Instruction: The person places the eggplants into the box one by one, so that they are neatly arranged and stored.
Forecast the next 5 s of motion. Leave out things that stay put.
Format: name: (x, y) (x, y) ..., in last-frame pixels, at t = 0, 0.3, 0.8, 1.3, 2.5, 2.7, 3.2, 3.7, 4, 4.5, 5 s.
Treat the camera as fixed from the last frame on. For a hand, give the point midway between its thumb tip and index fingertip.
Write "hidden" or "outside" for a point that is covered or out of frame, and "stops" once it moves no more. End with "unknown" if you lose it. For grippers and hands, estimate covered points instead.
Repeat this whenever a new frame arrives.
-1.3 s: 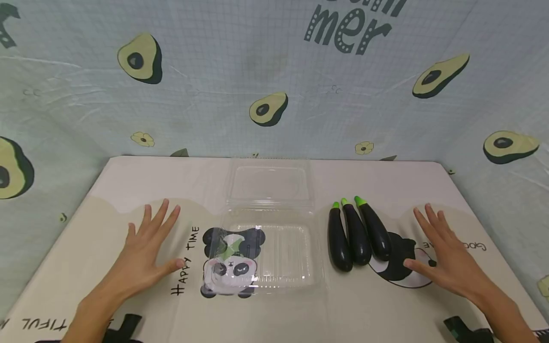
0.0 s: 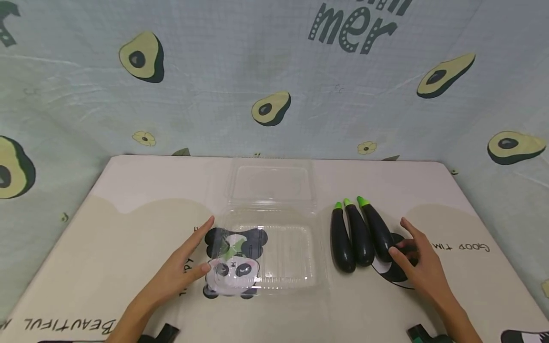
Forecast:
dark purple eggplant with green stem: (377, 230) (377, 230) (377, 230) (377, 230) (378, 228) (383, 224) (391, 208) (373, 197) (359, 196) (332, 196) (308, 202)
left hand: (209, 241) (213, 246) (214, 254) stops
right hand: (391, 236) (389, 237) (386, 239) (384, 239) (385, 241) (391, 239) (401, 226) (387, 215) (375, 212) (352, 211) (327, 213)

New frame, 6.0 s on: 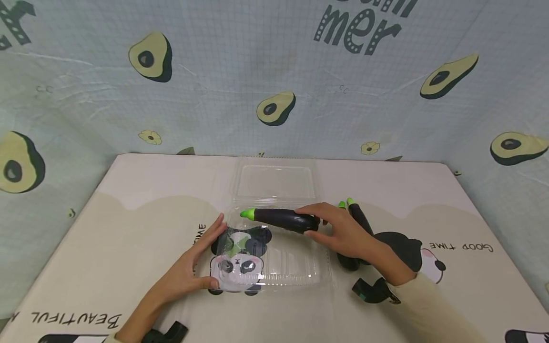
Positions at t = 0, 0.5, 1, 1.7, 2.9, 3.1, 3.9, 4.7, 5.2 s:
right hand: (298, 224) (293, 226) (291, 229) (291, 230) (292, 228) (292, 229) (304, 221) (341, 220) (361, 225)

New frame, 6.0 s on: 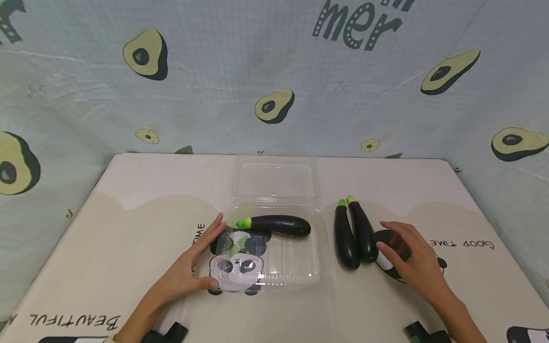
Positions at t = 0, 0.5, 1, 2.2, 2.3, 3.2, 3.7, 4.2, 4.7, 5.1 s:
dark purple eggplant with light green stem: (363, 232) (363, 232) (363, 232) (367, 227) (366, 227) (369, 223) (372, 219) (383, 209) (385, 200) (376, 198)
right hand: (377, 236) (371, 235) (367, 236) (364, 238) (364, 238) (370, 236) (374, 234) (389, 225) (393, 216) (385, 213)

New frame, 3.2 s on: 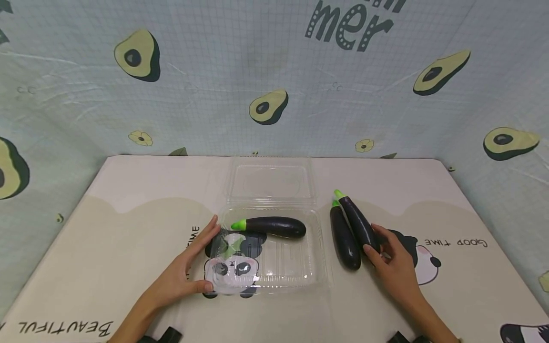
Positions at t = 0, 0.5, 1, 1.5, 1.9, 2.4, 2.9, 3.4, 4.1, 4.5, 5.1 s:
dark purple eggplant with light green stem: (359, 224) (363, 218) (377, 208) (379, 198) (370, 194) (350, 193) (326, 196) (299, 207) (277, 221) (269, 230) (269, 238)
right hand: (365, 236) (369, 234) (383, 225) (387, 216) (380, 213) (365, 212) (342, 213) (315, 220) (294, 229) (285, 235) (282, 241)

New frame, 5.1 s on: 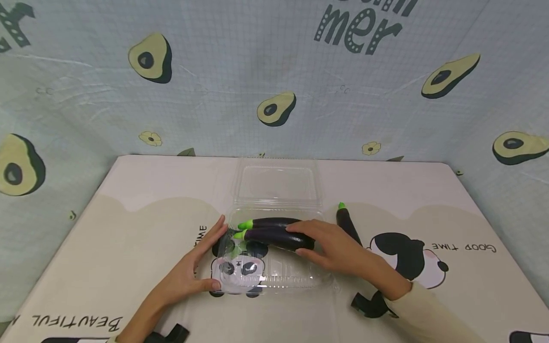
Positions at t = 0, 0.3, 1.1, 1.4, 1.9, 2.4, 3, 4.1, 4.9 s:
right hand: (289, 241) (286, 244) (288, 246) (288, 246) (290, 247) (290, 246) (290, 245) (291, 245) (317, 234)

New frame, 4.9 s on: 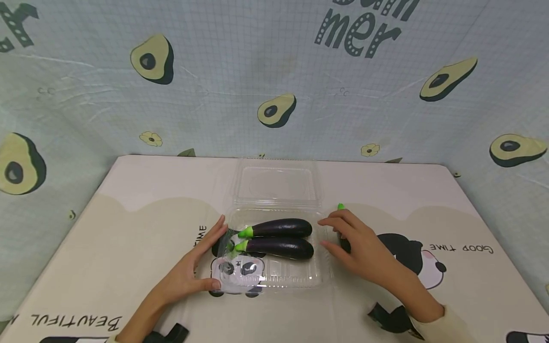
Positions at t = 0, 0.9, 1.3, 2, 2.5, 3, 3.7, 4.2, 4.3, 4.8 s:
dark purple eggplant with green stem: (346, 244) (346, 244) (346, 244) (350, 237) (350, 234) (351, 234) (352, 232) (357, 225) (358, 222) (355, 215)
right hand: (317, 235) (351, 240) (354, 240) (348, 244) (347, 246) (349, 246) (352, 242) (357, 234) (359, 231) (358, 224)

